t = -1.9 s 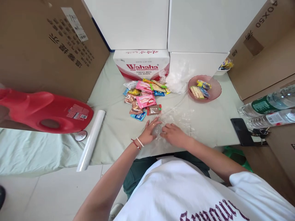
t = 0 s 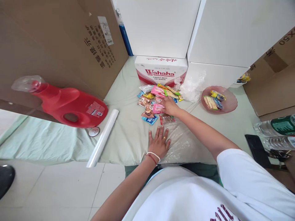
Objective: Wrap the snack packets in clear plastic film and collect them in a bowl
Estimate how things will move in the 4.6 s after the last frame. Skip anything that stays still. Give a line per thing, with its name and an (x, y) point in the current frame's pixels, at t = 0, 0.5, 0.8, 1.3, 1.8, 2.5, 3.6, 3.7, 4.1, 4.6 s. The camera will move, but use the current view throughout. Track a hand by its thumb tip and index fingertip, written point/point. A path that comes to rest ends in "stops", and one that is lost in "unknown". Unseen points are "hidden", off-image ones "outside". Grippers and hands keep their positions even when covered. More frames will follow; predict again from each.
bright pink snack packet: (159, 108) (189, 116) (187, 116) (187, 116) (187, 116) (190, 116) (188, 110) (188, 110) (185, 111) (206, 115)
bright pink snack packet: (158, 91) (158, 91) (156, 91) (165, 91) (195, 114) (207, 126) (206, 122) (209, 120) (186, 108) (206, 114)
right hand: (162, 110)/(161, 103) (185, 112)/(187, 112) (162, 99)/(160, 91) (170, 91)/(168, 90) (191, 110)/(191, 110) (197, 115)/(196, 111) (207, 129)/(206, 118) (205, 125)/(205, 114) (186, 115)/(185, 104) (202, 119)/(203, 108)

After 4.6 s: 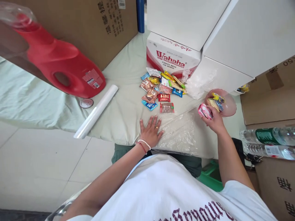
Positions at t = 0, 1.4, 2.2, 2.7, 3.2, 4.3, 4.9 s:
clear plastic film sheet: (178, 132) (178, 132) (175, 132) (174, 127) (172, 124) stops
bright pink snack packet: (204, 112) (171, 128) (175, 127) stops
bright pink snack packet: (205, 111) (171, 128) (175, 127) stops
left hand: (163, 130)/(162, 119) (160, 127)/(161, 118) (150, 134)/(160, 131) (156, 129)/(156, 130) (157, 130)/(161, 126) (166, 120)/(161, 120) (169, 116)/(167, 117)
right hand: (200, 116)/(204, 105) (173, 134)/(170, 121) (186, 154)/(183, 147) (193, 131)/(189, 130) (182, 115)/(182, 110) (179, 117)/(180, 120) (179, 116)/(179, 120)

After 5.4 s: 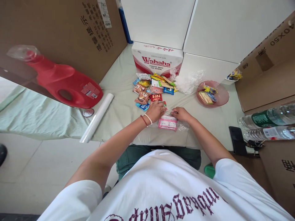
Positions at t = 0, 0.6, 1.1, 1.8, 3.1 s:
left hand: (164, 112)/(164, 114) (165, 123)/(169, 120) (165, 121)/(169, 121) (159, 113)/(150, 109) (168, 134)/(173, 125)
right hand: (172, 113)/(174, 116) (169, 112)/(171, 115) (169, 119)/(164, 117) (168, 129)/(160, 125) (168, 119)/(167, 121)

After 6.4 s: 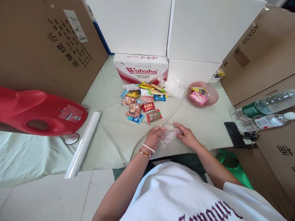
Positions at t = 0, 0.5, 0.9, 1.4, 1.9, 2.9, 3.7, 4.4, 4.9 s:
clear plastic film sheet: (169, 134) (171, 139) (165, 149) (162, 126) (165, 137) (170, 137) (168, 139) stops
pale pink snack packet: (147, 99) (147, 99) (147, 99) (147, 99) (147, 99) (147, 99) hidden (161, 135) (163, 135)
left hand: (164, 127)/(163, 130) (151, 127)/(154, 122) (166, 139)/(169, 131) (136, 128)/(137, 129) (145, 147)/(150, 146) (156, 142)/(150, 130) (156, 141)/(150, 129) (152, 142)/(149, 130) (150, 141)/(149, 130)
right hand: (176, 135)/(173, 124) (186, 134)/(182, 128) (173, 136)/(167, 121) (186, 116)/(184, 117) (185, 144)/(180, 148) (175, 114)/(172, 115) unknown

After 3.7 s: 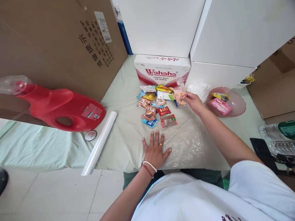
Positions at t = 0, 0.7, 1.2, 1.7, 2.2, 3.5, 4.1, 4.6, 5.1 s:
pale pink snack packet: hidden (176, 143) (177, 143) (177, 143) (177, 143) (177, 143) (174, 141) (181, 139) (192, 113)
golden yellow snack packet: (150, 96) (150, 96) (150, 96) (166, 87) (174, 111) stops
left hand: (169, 148)/(164, 134) (165, 148)/(162, 135) (163, 147)/(162, 135) (163, 147)/(162, 135) (163, 147)/(162, 135) (162, 146)/(162, 135) (163, 147)/(161, 134) stops

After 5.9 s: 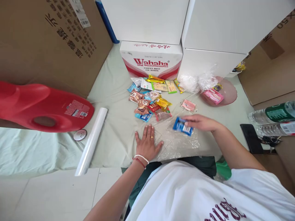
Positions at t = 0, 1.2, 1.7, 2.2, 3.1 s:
dark blue snack packet: (183, 126) (172, 139) (172, 139) (173, 138) (167, 135)
red snack packet: (154, 107) (153, 109) (173, 133) (178, 137) (173, 133)
left hand: (161, 141)/(154, 127) (161, 141)/(154, 127) (161, 140)/(154, 127) (161, 140)/(154, 127) (154, 142)/(151, 131)
right hand: (183, 123)/(177, 122) (158, 108)/(151, 105) (179, 134)/(173, 129) (178, 139)/(174, 133) (170, 141)/(168, 128)

